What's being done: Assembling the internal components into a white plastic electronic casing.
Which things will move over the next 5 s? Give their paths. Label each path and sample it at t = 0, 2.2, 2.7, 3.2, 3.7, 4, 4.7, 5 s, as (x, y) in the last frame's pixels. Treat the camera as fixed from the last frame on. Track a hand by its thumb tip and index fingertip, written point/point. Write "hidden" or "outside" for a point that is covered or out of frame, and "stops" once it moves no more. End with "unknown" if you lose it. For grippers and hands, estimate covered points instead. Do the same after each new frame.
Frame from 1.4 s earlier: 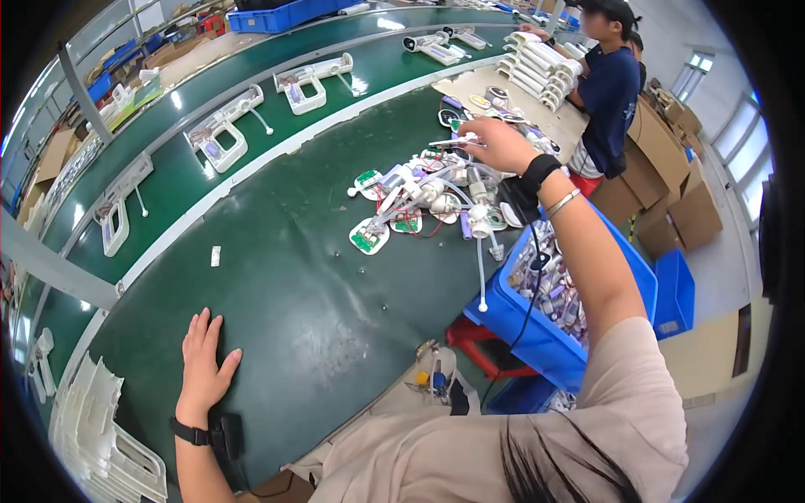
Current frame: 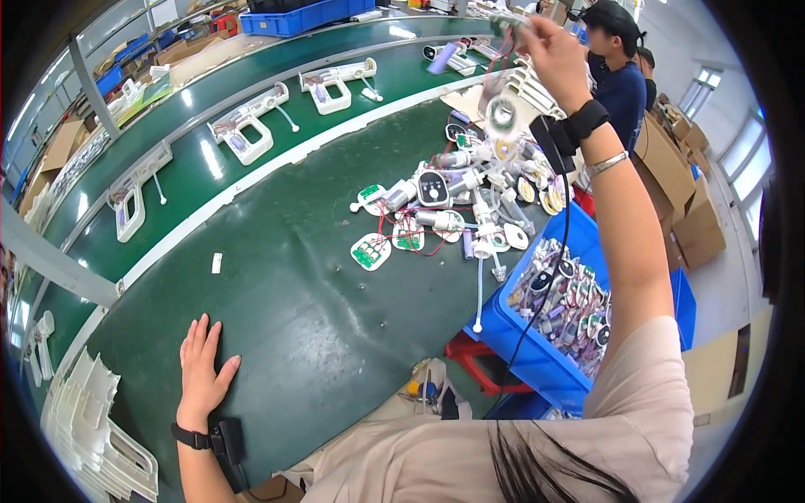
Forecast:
wired pump assembly with round green nozzle board: (496, 83) (605, 105) (503, 102) (503, 102) hidden hidden hidden hidden
wired pump assembly with black panel, purple battery and yellow nozzle: (443, 189) (443, 189) (443, 189) (443, 189) (432, 187) (485, 125) (302, 272) (303, 339)
left hand: (234, 364)/(216, 328) (216, 379)/(195, 345) (220, 379)/(198, 342) (227, 364)/(207, 330) (232, 356)/(211, 330) (241, 362)/(219, 335) (246, 378)/(224, 350) (116, 418)/(82, 405)
right hand: (525, 27)/(523, 19) (629, 27)/(640, 27) (529, 94)/(532, 82) (480, 197)/(465, 179) (427, 199)/(425, 172) (508, 61)/(492, 65) (341, 151)/(299, 161) (321, 291)/(302, 258)

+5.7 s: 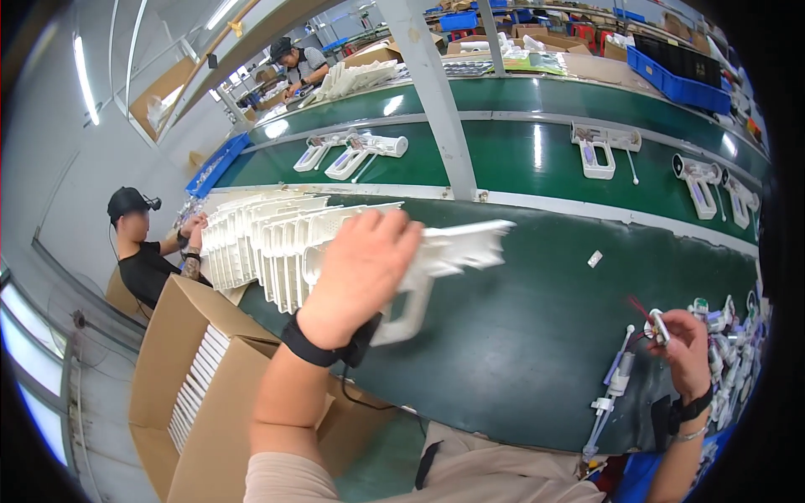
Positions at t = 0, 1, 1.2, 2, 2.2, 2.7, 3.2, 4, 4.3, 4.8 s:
wired pump assembly with black panel, purple battery and yellow nozzle: (623, 367) (644, 304) (636, 305) (637, 335) (637, 347) (638, 358) (630, 366) (605, 345) (551, 304) (561, 318)
white plastic gun-shaped casing half: (409, 262) (535, 297) stops
left hand: (395, 253)/(414, 231) (673, 269)/(666, 254) (667, 256)/(658, 244) (667, 294)/(657, 282) (659, 318)/(650, 305) (654, 321)/(650, 300) (649, 311)/(646, 283) (527, 316)/(524, 289) (483, 295)/(480, 287) (472, 322)/(469, 317)
right hand: (669, 343)/(662, 317) (640, 325)/(658, 295) (616, 327)/(635, 305) (620, 364)/(619, 339) (624, 372)/(618, 353) (620, 377)/(626, 358) (601, 393)/(618, 366) (609, 349)/(627, 280) (571, 305)/(574, 296) (585, 324)/(584, 315)

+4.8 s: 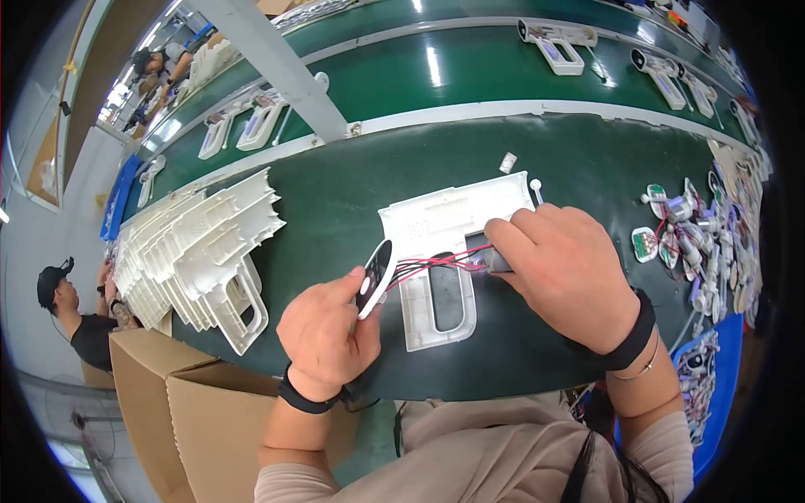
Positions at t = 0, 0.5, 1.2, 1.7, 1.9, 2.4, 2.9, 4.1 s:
wired pump assembly with black panel, purple battery and yellow nozzle: (484, 259) (438, 232) (435, 233) (431, 237) (436, 234) (472, 228) (433, 229) (433, 239)
white plastic gun-shaped casing half: (443, 236) (443, 236) (443, 236) (443, 236) (443, 236) (443, 236) (443, 236) (465, 252)
left hand: (368, 296)/(355, 296) (377, 251)/(364, 251) (377, 240)/(366, 206) (377, 244)/(365, 208) (379, 238)/(367, 203) (433, 255)/(410, 216) (433, 249)/(425, 228) (433, 289)/(436, 260)
right hand: (519, 261)/(514, 251) (446, 247)/(461, 221) (442, 250)/(460, 227) (443, 251)/(460, 227) (446, 246)/(463, 222) (474, 251)/(488, 218) (451, 223)/(435, 217) (452, 247)/(432, 228)

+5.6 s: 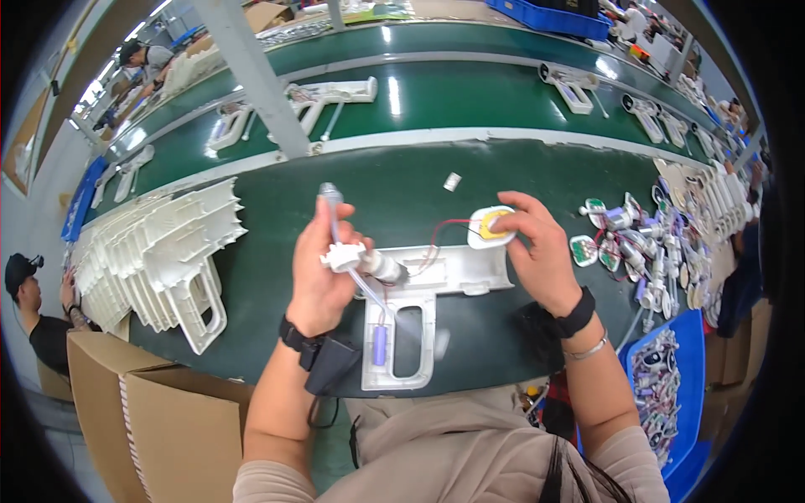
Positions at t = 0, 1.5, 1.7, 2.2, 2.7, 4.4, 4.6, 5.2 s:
wired pump assembly with black panel, purple battery and yellow nozzle: (387, 265) (451, 267) (449, 265) (452, 267) (454, 275) (448, 276) (467, 288) (449, 279)
white plastic gun-shaped casing half: (415, 292) (423, 294) (436, 289) (445, 296) stops
left hand: (320, 203)/(350, 209) (459, 284)/(457, 239) (423, 303)/(418, 246) (436, 314)/(424, 253) (438, 319)/(429, 264) (356, 289)/(357, 214) (451, 328)/(465, 260) unknown
right hand: (515, 237)/(501, 225) (523, 263)/(532, 239) (522, 248)/(534, 241) (521, 260)/(535, 261) (516, 293)/(527, 256) (509, 291)/(505, 278) (505, 295)/(499, 282) (507, 300)/(501, 286)

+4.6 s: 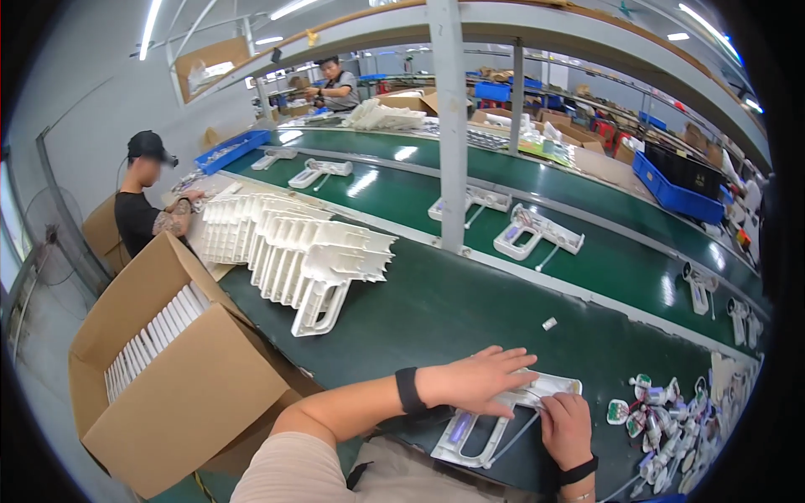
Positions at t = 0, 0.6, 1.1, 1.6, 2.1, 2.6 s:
wired pump assembly with black panel, purple battery and yellow nozzle: (522, 399) (513, 387) (513, 385) (511, 387) (537, 385) (548, 387)
left hand: (498, 417)/(534, 374) (332, 59)/(391, 41) (370, 182)/(387, 107) (435, 362)/(469, 316) (512, 395)/(536, 366) (534, 395)/(530, 389)
right hand: (545, 415)/(547, 402) (544, 419)/(546, 406) (547, 418)/(548, 405) (548, 422)/(548, 408) (574, 392)/(580, 374) (572, 392)/(573, 378)

